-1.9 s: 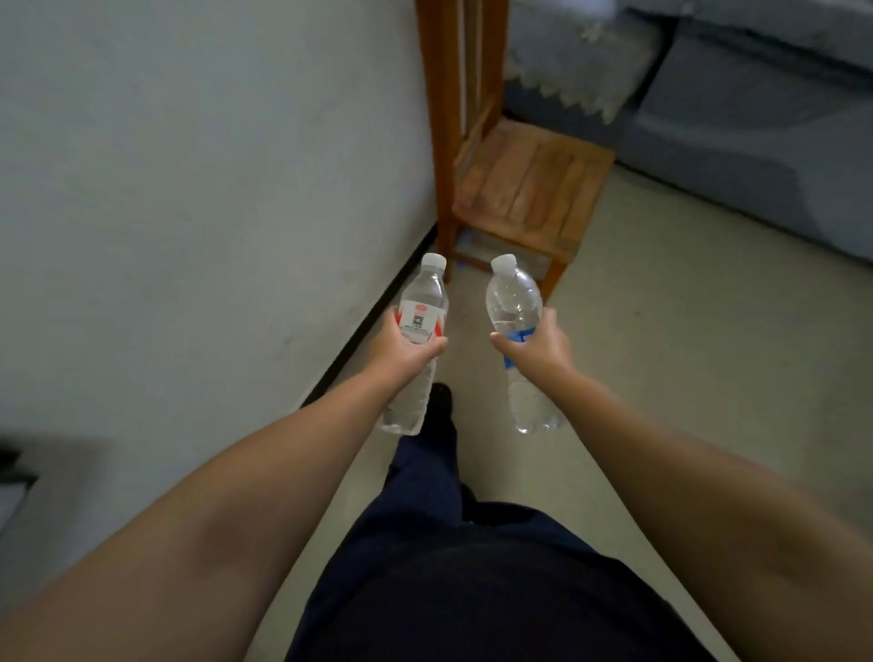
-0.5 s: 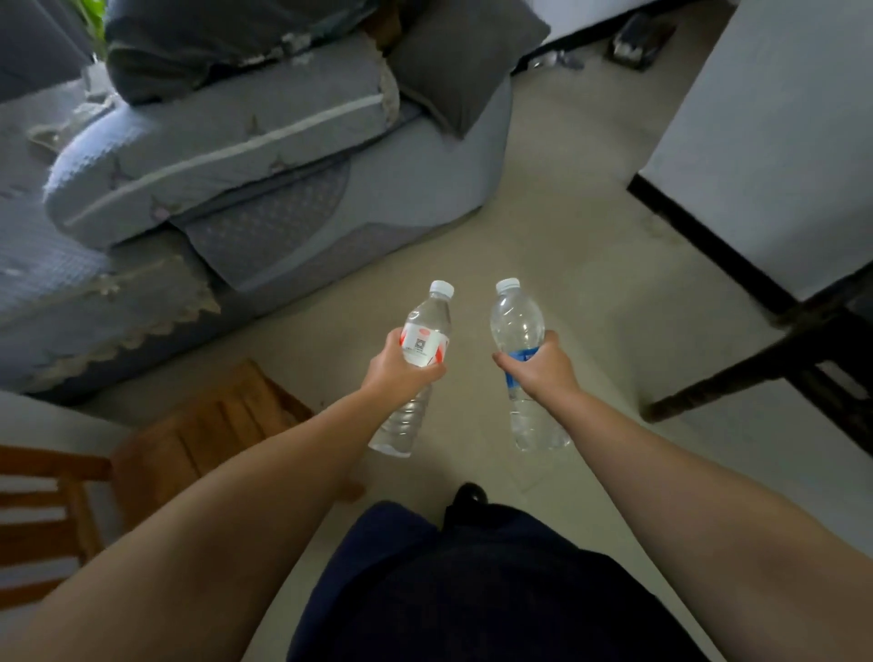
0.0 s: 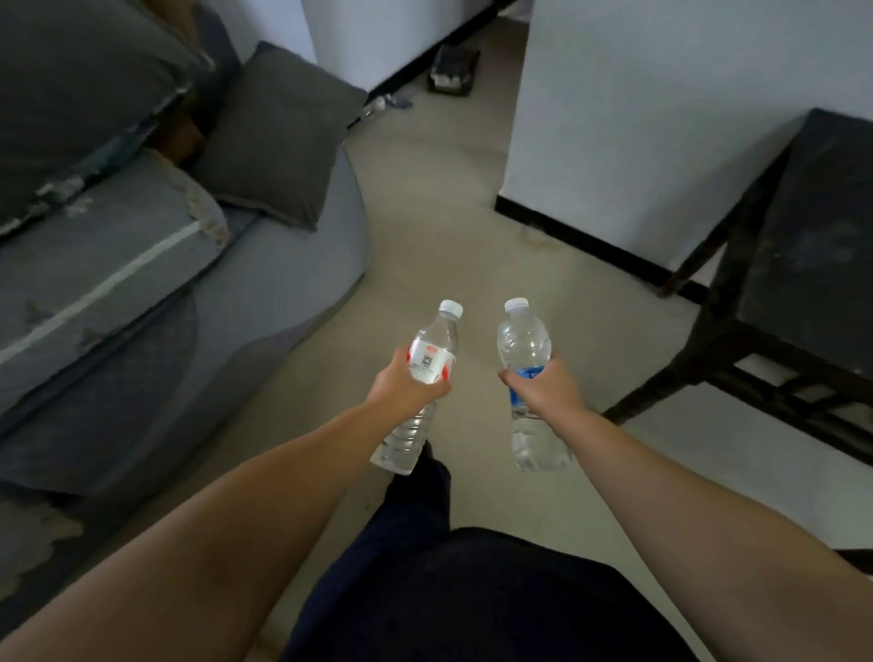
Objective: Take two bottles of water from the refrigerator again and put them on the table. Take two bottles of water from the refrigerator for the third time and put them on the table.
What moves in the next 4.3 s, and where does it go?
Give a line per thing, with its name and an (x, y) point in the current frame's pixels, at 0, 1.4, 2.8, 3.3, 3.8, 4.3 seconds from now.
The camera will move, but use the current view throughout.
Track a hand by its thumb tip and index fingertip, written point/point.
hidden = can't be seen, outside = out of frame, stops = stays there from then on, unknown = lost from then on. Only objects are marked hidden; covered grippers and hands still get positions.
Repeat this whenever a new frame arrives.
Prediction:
clear water bottle with red and white label: (420, 388) (740, 149) outside outside outside outside
clear water bottle with blue label: (529, 385) (811, 199) outside outside outside outside
left hand: (450, 376)/(421, 352) (763, 160)/(753, 152) outside outside outside outside
right hand: (502, 372)/(524, 360) (804, 178)/(831, 205) outside outside outside outside

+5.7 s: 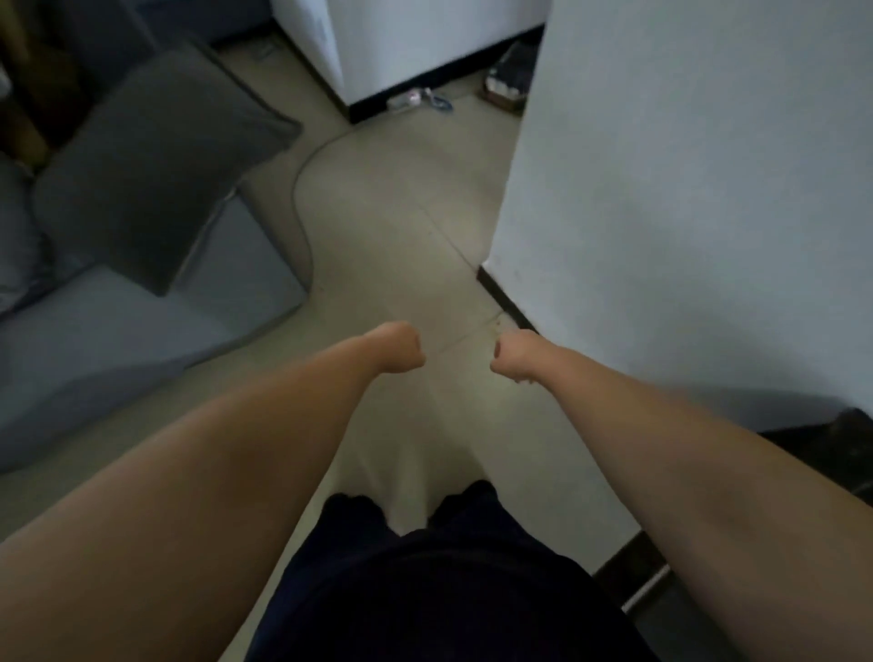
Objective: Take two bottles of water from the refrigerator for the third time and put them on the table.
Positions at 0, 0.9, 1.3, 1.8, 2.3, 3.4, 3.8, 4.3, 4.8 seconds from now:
left hand: (419, 348)/(412, 350) outside outside outside outside unknown
right hand: (501, 362)/(509, 376) (14, 483)/(17, 485) outside outside outside unknown

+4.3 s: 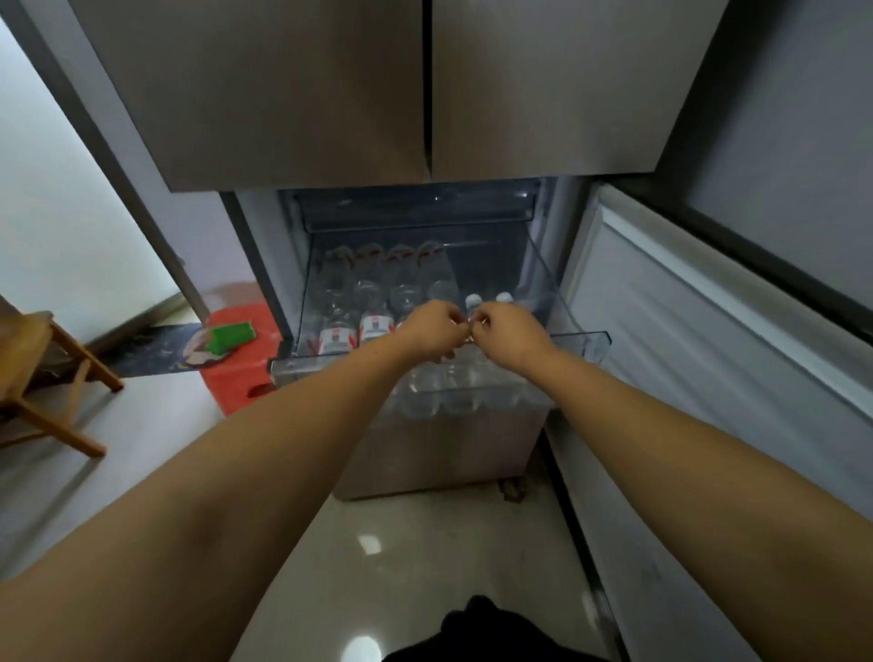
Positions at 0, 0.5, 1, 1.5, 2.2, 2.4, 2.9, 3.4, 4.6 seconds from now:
clear water bottle with red and white label: (404, 278) (404, 278) (408, 280) (426, 306) (429, 325) (431, 323) (440, 300) (505, 319) outside
clear water bottle with red and white label: (438, 274) (438, 274) (444, 275) (467, 303) (469, 313) (471, 311) (492, 293) (567, 335) outside
left hand: (466, 324)/(467, 335) (420, 284)/(408, 278) (444, 292)/(421, 266) (455, 319)/(432, 273) (450, 289)/(427, 301) (450, 291)/(436, 302) (451, 252)/(460, 279) (524, 272)/(530, 303) outside
right hand: (478, 320)/(475, 327) (458, 278)/(458, 285) (430, 265)/(436, 266) (436, 291)/(452, 285) (451, 292)/(468, 301) (448, 288)/(465, 300) (474, 250)/(466, 280) (559, 277)/(547, 300) outside

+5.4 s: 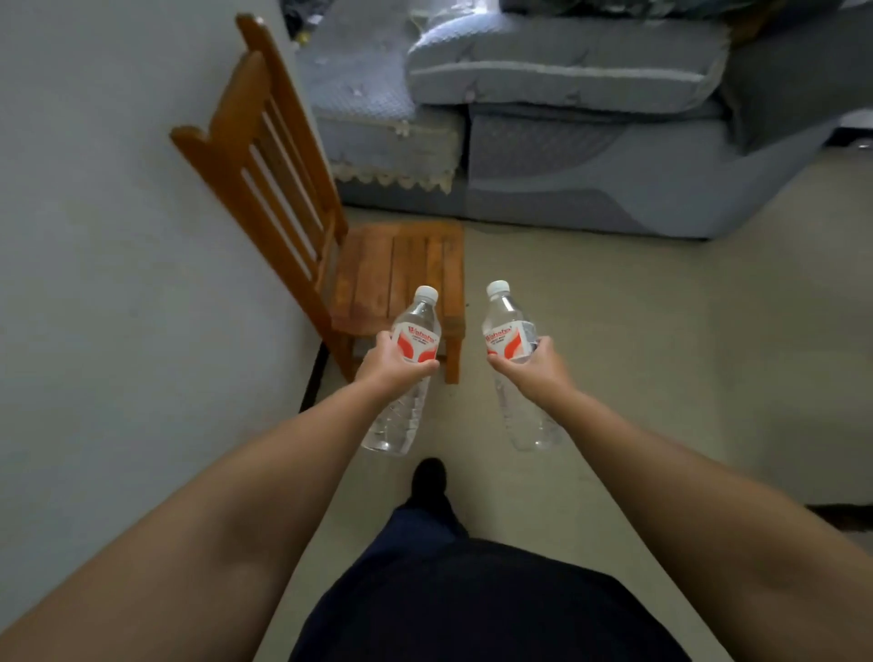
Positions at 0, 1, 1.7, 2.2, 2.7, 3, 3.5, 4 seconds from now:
clear water bottle with red and white label: (406, 370) (716, 189) outside outside outside outside outside outside
clear water bottle with red and white label: (517, 366) (810, 257) outside outside outside outside outside outside
left hand: (440, 359)/(401, 338) (705, 231)/(675, 209) outside outside outside outside outside outside
right hand: (489, 354)/(523, 346) (771, 261)/(791, 281) outside outside outside outside outside outside

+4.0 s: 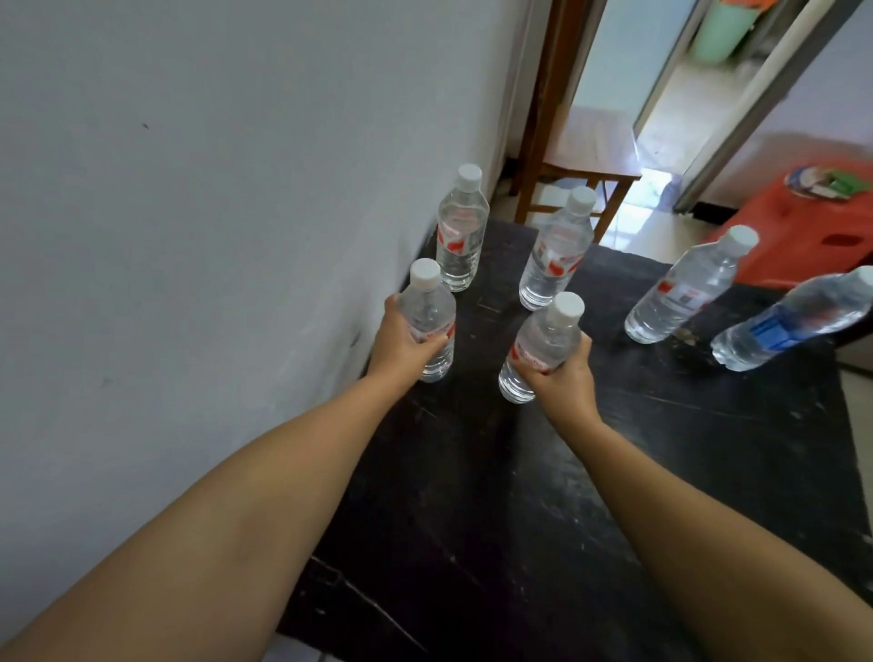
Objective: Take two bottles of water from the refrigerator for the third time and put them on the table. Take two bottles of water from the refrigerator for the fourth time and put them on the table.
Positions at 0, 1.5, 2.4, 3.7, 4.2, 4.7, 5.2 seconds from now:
clear water bottle with red and white label: (428, 322) (485, 430) hidden hidden hidden hidden hidden
clear water bottle with red and white label: (540, 351) (592, 429) hidden hidden hidden hidden hidden
left hand: (450, 337)/(413, 298) outside outside outside outside outside outside
right hand: (514, 360)/(559, 326) outside outside unknown

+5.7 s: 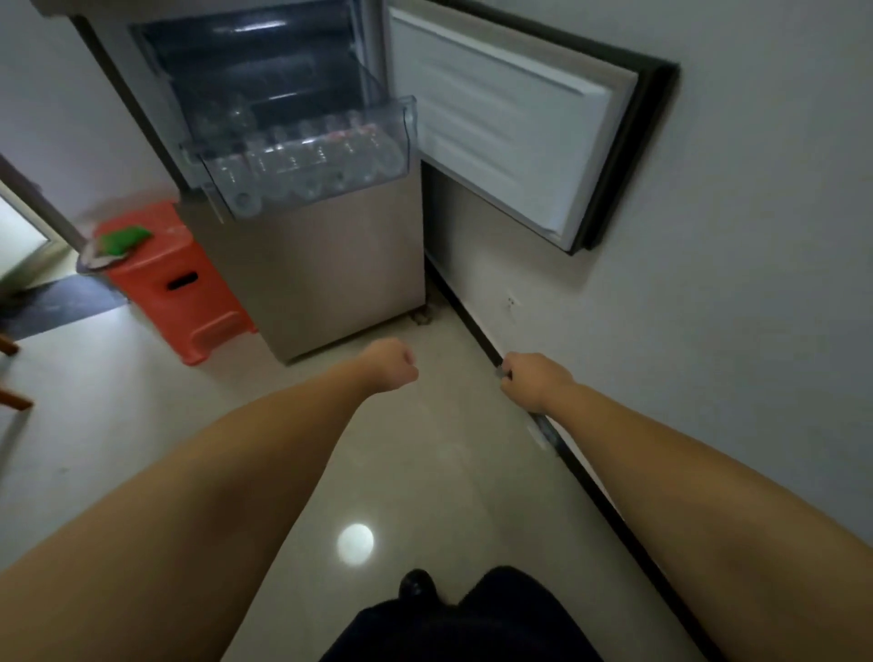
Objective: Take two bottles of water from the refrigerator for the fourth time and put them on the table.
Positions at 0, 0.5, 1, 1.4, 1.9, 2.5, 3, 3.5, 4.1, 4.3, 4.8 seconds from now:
clear water bottle with red and white label: hidden (209, 131) (209, 131) (209, 131) (226, 138) (245, 135) (288, 133) (295, 143) (282, 113) (292, 99) (343, 92)
clear water bottle with red and white label: hidden (240, 117) (240, 117) (240, 117) (251, 116) (273, 118) (314, 115) (324, 126) (320, 106) (329, 83) (375, 68)
left hand: (413, 367)/(407, 366) (361, 225)/(357, 228) (275, 102)/(281, 114) (229, 110)/(221, 110) (230, 123)/(217, 133) (258, 112)/(220, 122) (303, 137)/(281, 138) (308, 111)/(285, 132) (290, 74)/(290, 95) (296, 55)/(304, 77) (345, 53)/(354, 77)
right hand: (507, 374)/(507, 372) (422, 217)/(425, 221) (311, 98)/(307, 110) (266, 102)/(264, 111) (242, 106)/(256, 120) (264, 104)/(275, 122) (310, 126)/(323, 134) (304, 106)/(322, 123) (301, 71)/(307, 103) (314, 36)/(305, 74) (355, 36)/(363, 55)

